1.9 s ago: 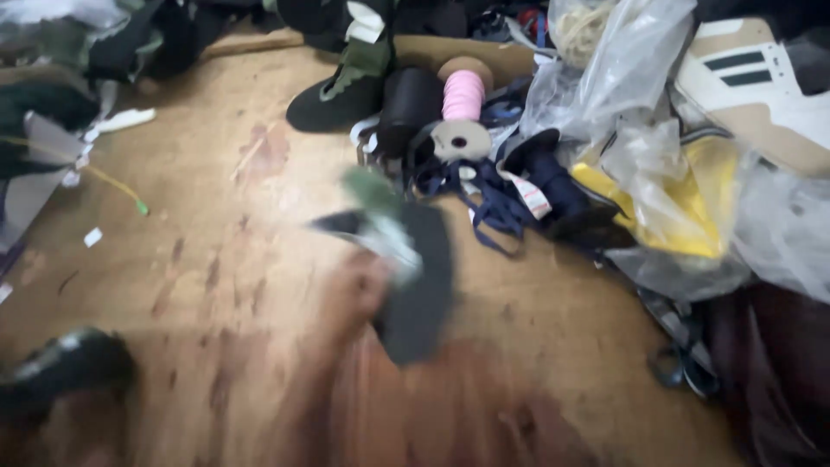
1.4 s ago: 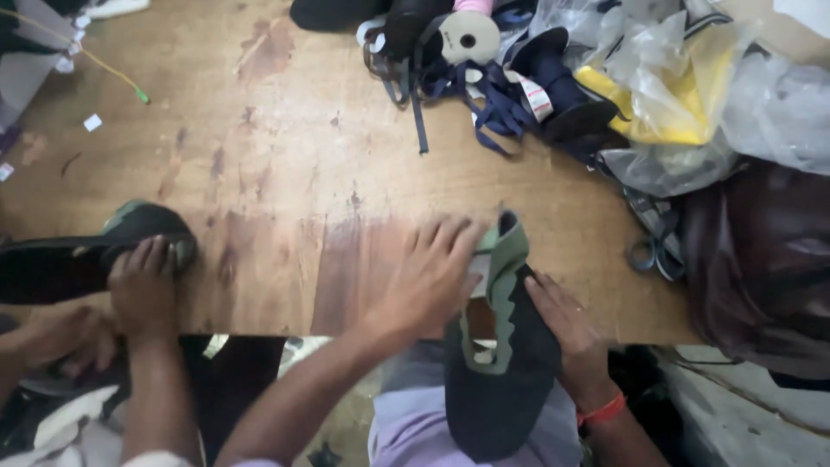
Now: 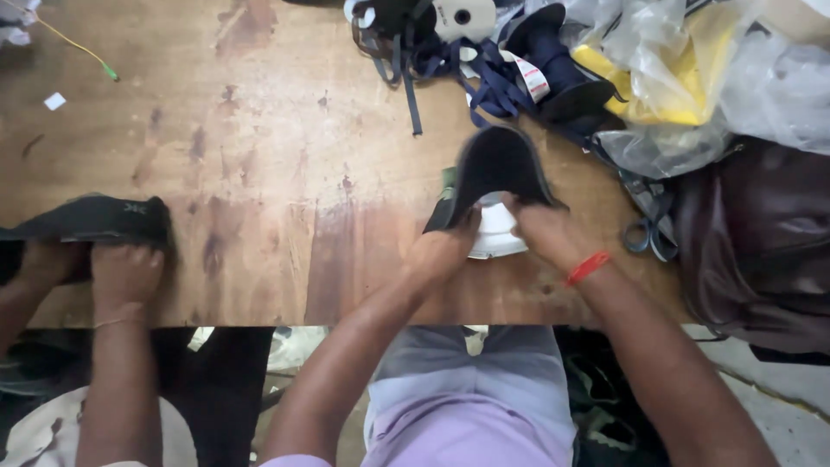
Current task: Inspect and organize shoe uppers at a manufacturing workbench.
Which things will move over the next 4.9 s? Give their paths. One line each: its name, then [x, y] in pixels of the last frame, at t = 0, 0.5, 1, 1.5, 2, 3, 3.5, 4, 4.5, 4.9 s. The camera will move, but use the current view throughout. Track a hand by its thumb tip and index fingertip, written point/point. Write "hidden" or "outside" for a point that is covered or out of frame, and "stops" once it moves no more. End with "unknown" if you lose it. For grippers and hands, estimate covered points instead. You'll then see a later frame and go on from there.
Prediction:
black shoe upper with green trim: [495, 184] [504, 207] [497, 197] [501, 168] [501, 204] [542, 203] [523, 179] [527, 216] [523, 200] [526, 220]
left hand: [465, 239]/[481, 214] [471, 255]/[475, 241] [495, 260]/[500, 226] [498, 245]/[488, 209] [505, 250]/[496, 238] [530, 251]/[530, 230] [501, 206]/[507, 201] [497, 249]/[517, 232] [509, 228]/[510, 213] [506, 235]/[515, 220]
right hand: [512, 226]/[509, 220] [502, 233]/[510, 216] [496, 220]/[494, 223] [482, 197]/[487, 196] [490, 224]/[485, 222] [538, 231]/[537, 225] [534, 256]/[530, 239] [528, 245]/[529, 226] [539, 251]/[534, 228] [534, 247]/[536, 223]

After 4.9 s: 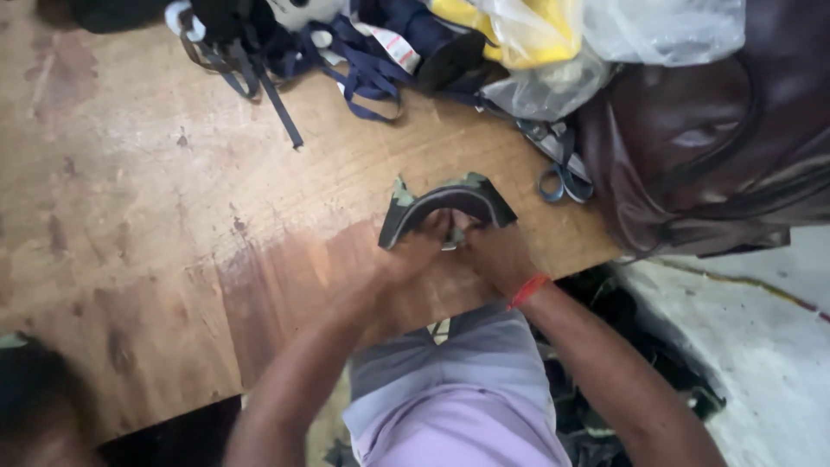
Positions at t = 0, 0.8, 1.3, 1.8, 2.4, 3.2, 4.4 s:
black shoe upper with green trim: [447, 208] [442, 190] [450, 229] [453, 210] [460, 207] [371, 214] [404, 223]
left hand: [435, 225]/[439, 207] [432, 218]/[436, 201] [446, 247]/[458, 211] [422, 274]/[421, 275] [465, 288]/[461, 282] [390, 206]/[389, 195] [425, 216]/[416, 185]
right hand: [461, 235]/[456, 211] [463, 233]/[453, 209] [466, 268]/[457, 223] [446, 233]/[440, 213] [437, 229]/[425, 195] [437, 221]/[434, 215] [456, 235]/[455, 225]

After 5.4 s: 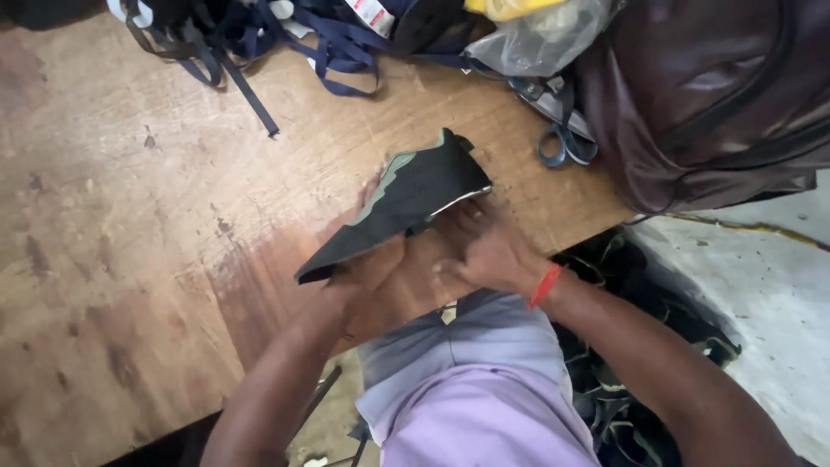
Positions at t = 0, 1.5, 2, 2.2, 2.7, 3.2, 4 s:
black shoe upper with green trim: [399, 204] [378, 215] [441, 181] [462, 173] [439, 193] [445, 175] [444, 180]
left hand: [397, 212]/[398, 181] [444, 250]/[445, 211] [460, 209]/[436, 165] [459, 225]/[446, 184] [420, 218]/[413, 195] [378, 268]/[376, 249] [415, 217]/[410, 190]
right hand: [437, 263]/[440, 213] [430, 207]/[420, 172] [439, 286]/[424, 266] [453, 208]/[437, 181] [446, 198]/[433, 165] [437, 187]/[429, 159] [437, 169]/[428, 151]

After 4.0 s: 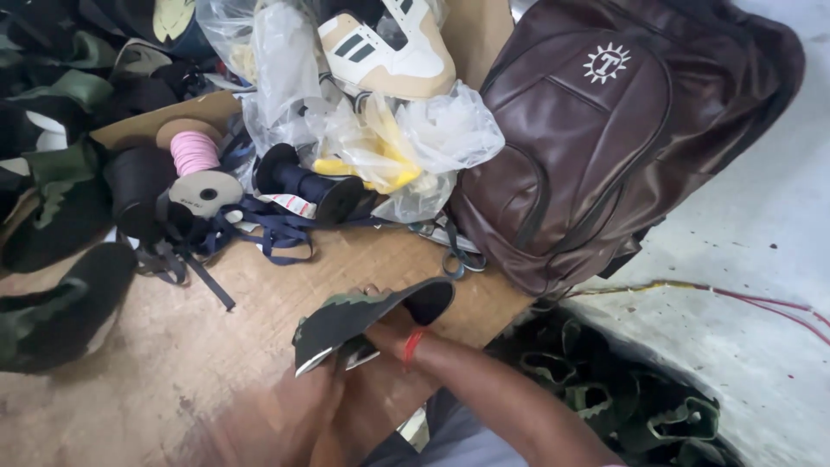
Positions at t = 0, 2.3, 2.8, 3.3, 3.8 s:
black shoe upper with green trim: [363, 319] [351, 325] [347, 302] [479, 389] outside
right hand: [353, 311]/[347, 300] [305, 348]/[313, 339] [368, 334]/[356, 309] [526, 341]/[508, 342] outside

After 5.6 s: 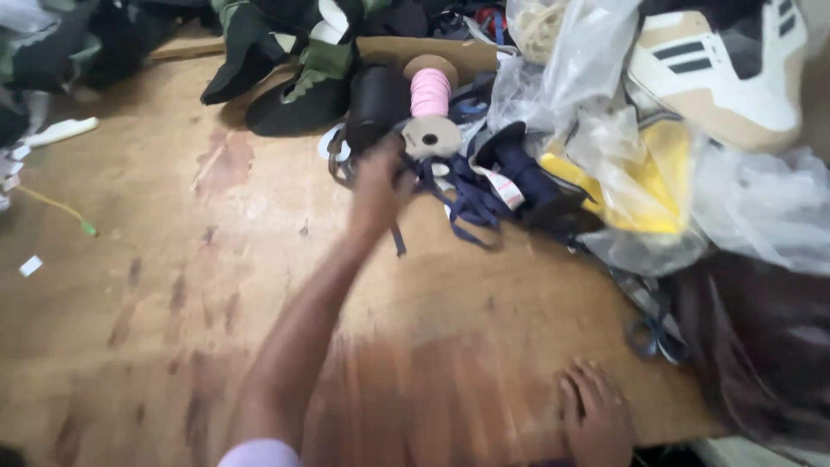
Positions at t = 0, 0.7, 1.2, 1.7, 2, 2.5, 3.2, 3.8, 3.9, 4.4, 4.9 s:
black shoe upper with loose green lining: [301, 16] outside [378, 5] [513, 186] outside outside outside [541, 409] [541, 384] [554, 403] [557, 411]
black shoe upper with green eyelet panel: [305, 96] [305, 96] [390, 119] [435, 280] [395, 281] stops
left hand: [411, 180]/[399, 147] [319, 43]/[304, 32] [376, 70]/[347, 97] [488, 198]/[488, 201] [498, 396]/[502, 377] outside outside [532, 438]/[513, 398] [499, 422]/[495, 425] [515, 402]/[520, 381] [537, 425]/[547, 400]

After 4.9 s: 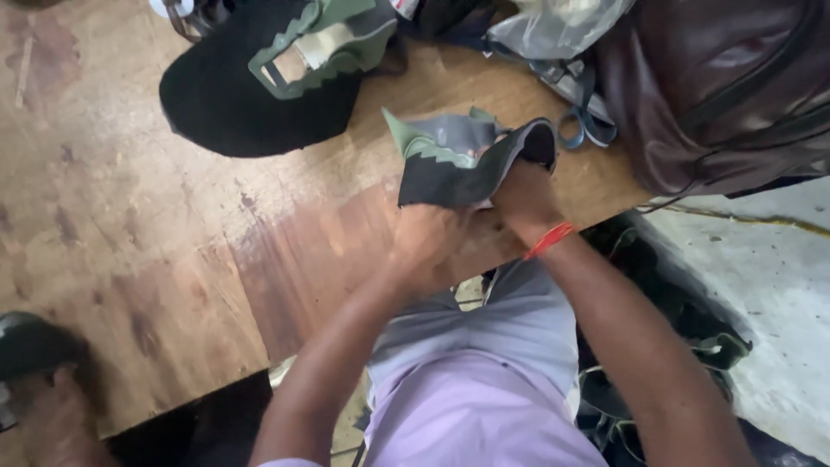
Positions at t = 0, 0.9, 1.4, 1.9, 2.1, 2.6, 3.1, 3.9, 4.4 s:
black shoe upper with loose green lining: [469, 162] [448, 149] [458, 150] [462, 153] [471, 151] [444, 116] [444, 145] [454, 165] [455, 179]
left hand: [465, 204]/[472, 180] [467, 201]/[459, 184] [498, 214]/[481, 142] [469, 204]/[458, 182] [464, 189]/[469, 167] [432, 176]/[439, 148] [441, 202]/[435, 151] [451, 179]/[454, 158] [453, 184]/[446, 175]
right hand: [484, 169]/[484, 157] [454, 183]/[450, 171] [460, 174]/[445, 139] [465, 181]/[455, 149] [467, 193]/[461, 170] [476, 205]/[453, 170] [466, 193]/[456, 181] [476, 198]/[470, 176] [476, 209]/[463, 189]

